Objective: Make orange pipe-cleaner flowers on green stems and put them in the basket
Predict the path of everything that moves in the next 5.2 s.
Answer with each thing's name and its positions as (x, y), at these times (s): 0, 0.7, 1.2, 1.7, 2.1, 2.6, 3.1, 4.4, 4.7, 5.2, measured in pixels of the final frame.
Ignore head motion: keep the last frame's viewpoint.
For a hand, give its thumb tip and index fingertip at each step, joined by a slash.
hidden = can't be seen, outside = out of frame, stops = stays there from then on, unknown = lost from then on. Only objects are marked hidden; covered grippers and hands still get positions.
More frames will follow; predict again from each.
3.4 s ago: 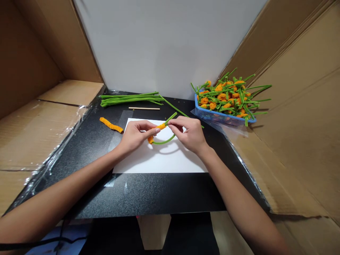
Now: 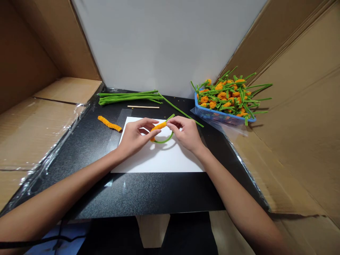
orange pipe-cleaner flower on green stem: (160, 127) (162, 128) (161, 127) (157, 126) (162, 114) (155, 124) (159, 127) stops
left hand: (161, 130)/(161, 125) (162, 131)/(163, 126) (160, 130)/(160, 125) (153, 123)/(149, 124) (123, 99)/(120, 102) (159, 127)/(158, 127) (161, 128)/(160, 132) (159, 130)/(158, 130) stops
right hand: (168, 124)/(165, 127) (166, 126)/(166, 128) (165, 126)/(163, 127) (166, 121)/(168, 124) (179, 113)/(181, 118) (172, 116)/(172, 120) (161, 125)/(157, 128) (158, 127)/(158, 129) stops

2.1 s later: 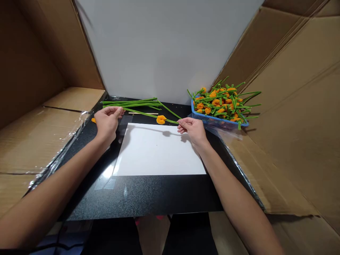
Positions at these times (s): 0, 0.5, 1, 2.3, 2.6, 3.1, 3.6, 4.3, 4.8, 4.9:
orange pipe-cleaner flower on green stem: (161, 120) (155, 130) (158, 132) (157, 133) (157, 134) (157, 134) (156, 136) (155, 136) (154, 134) (153, 134)
left hand: (125, 107)/(122, 109) (158, 132)/(157, 132) (160, 133)/(160, 136) (159, 135)/(158, 134) (157, 135)/(156, 135) (157, 135)/(156, 135) (157, 138)/(155, 141) (147, 136)/(151, 138) (143, 133)/(146, 138) (149, 135)/(150, 134)
right hand: (177, 119)/(179, 123) (171, 122)/(171, 125) (160, 130)/(156, 132) (157, 132)/(158, 133) (157, 131)/(156, 132) (157, 131)/(157, 132) (156, 133)/(155, 134) (162, 134)/(158, 139) stops

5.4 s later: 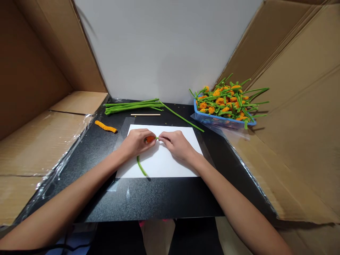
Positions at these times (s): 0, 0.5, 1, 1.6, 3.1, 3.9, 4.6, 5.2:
orange pipe-cleaner flower on green stem: (151, 140) (151, 140) (150, 142) (155, 135) (155, 134) (160, 134) stops
left hand: (155, 140)/(155, 140) (155, 139)/(153, 142) (153, 139)/(152, 141) (158, 136)/(158, 133) (156, 130)/(153, 133) (162, 133)/(159, 134) (158, 131)/(157, 133) (158, 132)/(157, 134)
right hand: (161, 138)/(157, 143) (161, 139)/(158, 142) (158, 140)/(158, 146) (162, 137)/(159, 137) (153, 139)/(153, 134) (160, 131)/(161, 132) (159, 132)/(158, 131) (157, 133)/(156, 136)

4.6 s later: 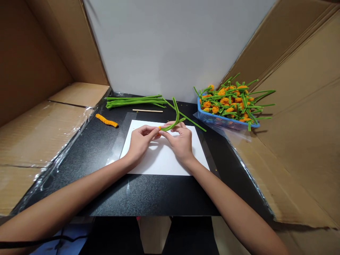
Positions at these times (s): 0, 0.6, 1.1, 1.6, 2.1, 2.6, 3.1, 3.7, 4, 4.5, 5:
left hand: (161, 128)/(160, 130) (161, 129)/(160, 131) (165, 132)/(163, 133) (165, 129)/(165, 133) (165, 133)/(164, 132) (166, 134)/(162, 133) (164, 135)/(164, 133) (163, 132)/(158, 128) (162, 130)/(157, 129) stops
right hand: (162, 129)/(161, 128) (160, 130)/(158, 133) (161, 136)/(160, 141) (164, 130)/(163, 134) (164, 128)/(161, 129) (166, 127)/(167, 124) (166, 128)/(166, 127) (163, 131)/(160, 131) stops

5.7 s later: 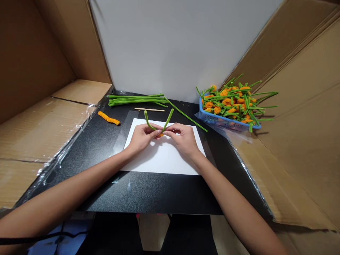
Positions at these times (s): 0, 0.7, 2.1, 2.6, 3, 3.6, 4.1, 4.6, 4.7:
left hand: (166, 132)/(163, 130) (164, 130)/(165, 129) (160, 127)/(163, 124) (162, 134)/(171, 134) (163, 134)/(163, 135) (165, 131)/(159, 132) (165, 133)/(162, 133) (163, 132)/(163, 131) (163, 132)/(163, 131)
right hand: (164, 131)/(163, 133) (167, 131)/(166, 133) (164, 128)/(166, 130) (166, 126)/(169, 128) (165, 128)/(166, 128) (164, 133)/(161, 129) stops

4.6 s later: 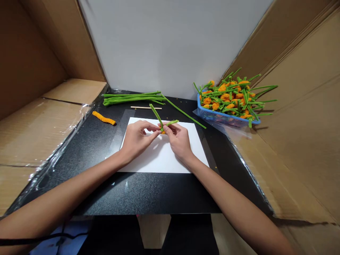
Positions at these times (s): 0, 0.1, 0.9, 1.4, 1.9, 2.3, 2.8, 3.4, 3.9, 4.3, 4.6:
left hand: (160, 131)/(160, 129) (160, 131)/(160, 129) (160, 130)/(159, 130) (164, 131)/(158, 124) (160, 130)/(157, 125) (162, 130)/(157, 126) (161, 131)/(156, 128) (161, 132)/(156, 123) (160, 131)/(157, 125) (160, 130)/(157, 125) (160, 130)/(155, 128)
right hand: (163, 125)/(158, 125) (162, 126)/(158, 125) (165, 130)/(155, 128) (161, 124)/(162, 121) (162, 124)/(161, 123) (164, 123)/(164, 129) (163, 125)/(164, 124) (161, 129)/(153, 126) (161, 129)/(155, 126) (162, 128)/(158, 129) (163, 128)/(158, 130)

